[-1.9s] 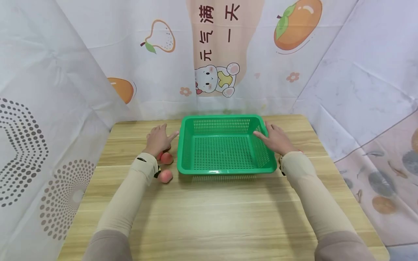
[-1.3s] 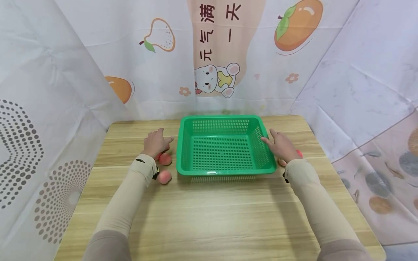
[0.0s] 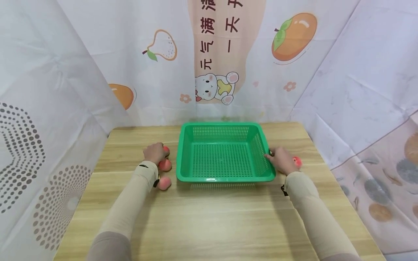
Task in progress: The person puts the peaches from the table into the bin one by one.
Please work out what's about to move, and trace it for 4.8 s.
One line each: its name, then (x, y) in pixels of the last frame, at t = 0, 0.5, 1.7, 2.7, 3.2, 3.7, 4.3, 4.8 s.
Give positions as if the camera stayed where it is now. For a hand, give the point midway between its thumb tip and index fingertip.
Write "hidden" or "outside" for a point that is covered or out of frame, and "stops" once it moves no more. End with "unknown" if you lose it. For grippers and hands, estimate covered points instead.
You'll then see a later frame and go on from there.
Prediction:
red-pink peach: (165, 151) (165, 151) (168, 136) (189, 126) (195, 131) (202, 139) (203, 147) (202, 148)
left hand: (167, 150) (166, 150) (171, 135) (193, 125) (200, 131) (206, 139) (205, 149) (204, 148)

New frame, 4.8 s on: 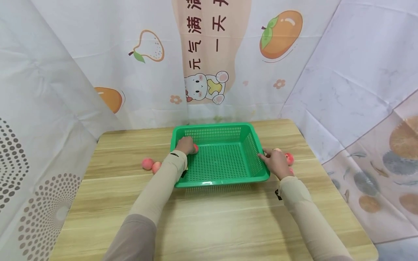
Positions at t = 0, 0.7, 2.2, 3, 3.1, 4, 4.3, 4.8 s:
left hand: (196, 149) (198, 140) (170, 135) (152, 151) (151, 153) (150, 161) stops

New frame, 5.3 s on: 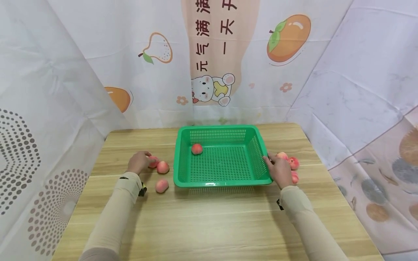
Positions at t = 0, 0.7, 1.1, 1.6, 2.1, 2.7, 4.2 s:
pink peach: (153, 162) (154, 148) (159, 142) (167, 136) (174, 133) (183, 131) (203, 138)
left hand: (155, 159) (157, 146) (163, 140) (171, 135) (179, 131) (187, 129) (207, 137)

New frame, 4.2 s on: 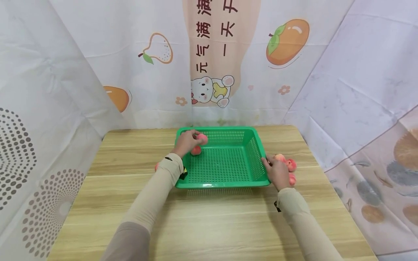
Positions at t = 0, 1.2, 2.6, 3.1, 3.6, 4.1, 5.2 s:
pink peach: (202, 139) (206, 148) stops
left hand: (206, 138) (210, 148) (205, 137) (196, 131) (185, 130) (174, 133) (164, 154)

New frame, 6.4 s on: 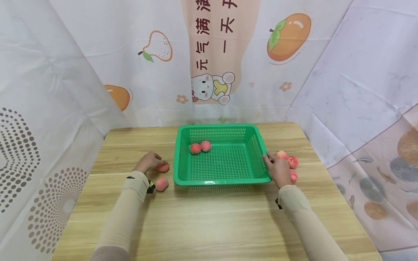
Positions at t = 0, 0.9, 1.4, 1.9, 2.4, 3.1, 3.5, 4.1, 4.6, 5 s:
pink and yellow peach: (163, 167) (162, 164) (162, 155) (162, 142) (166, 134) (181, 126) (190, 127) (198, 132) (200, 143) (200, 152)
left hand: (165, 162) (165, 160) (163, 151) (165, 139) (170, 131) (185, 124) (194, 125) (203, 132) (206, 142) (204, 153)

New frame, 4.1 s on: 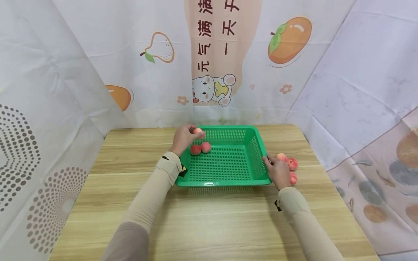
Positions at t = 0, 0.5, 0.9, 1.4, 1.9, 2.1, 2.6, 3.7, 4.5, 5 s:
pink and yellow peach: (199, 133) (200, 144) (200, 153) (197, 158) stops
left hand: (204, 133) (206, 143) (204, 154) (199, 157) (199, 158) (198, 157) (202, 155) (190, 143) (171, 148) (167, 159)

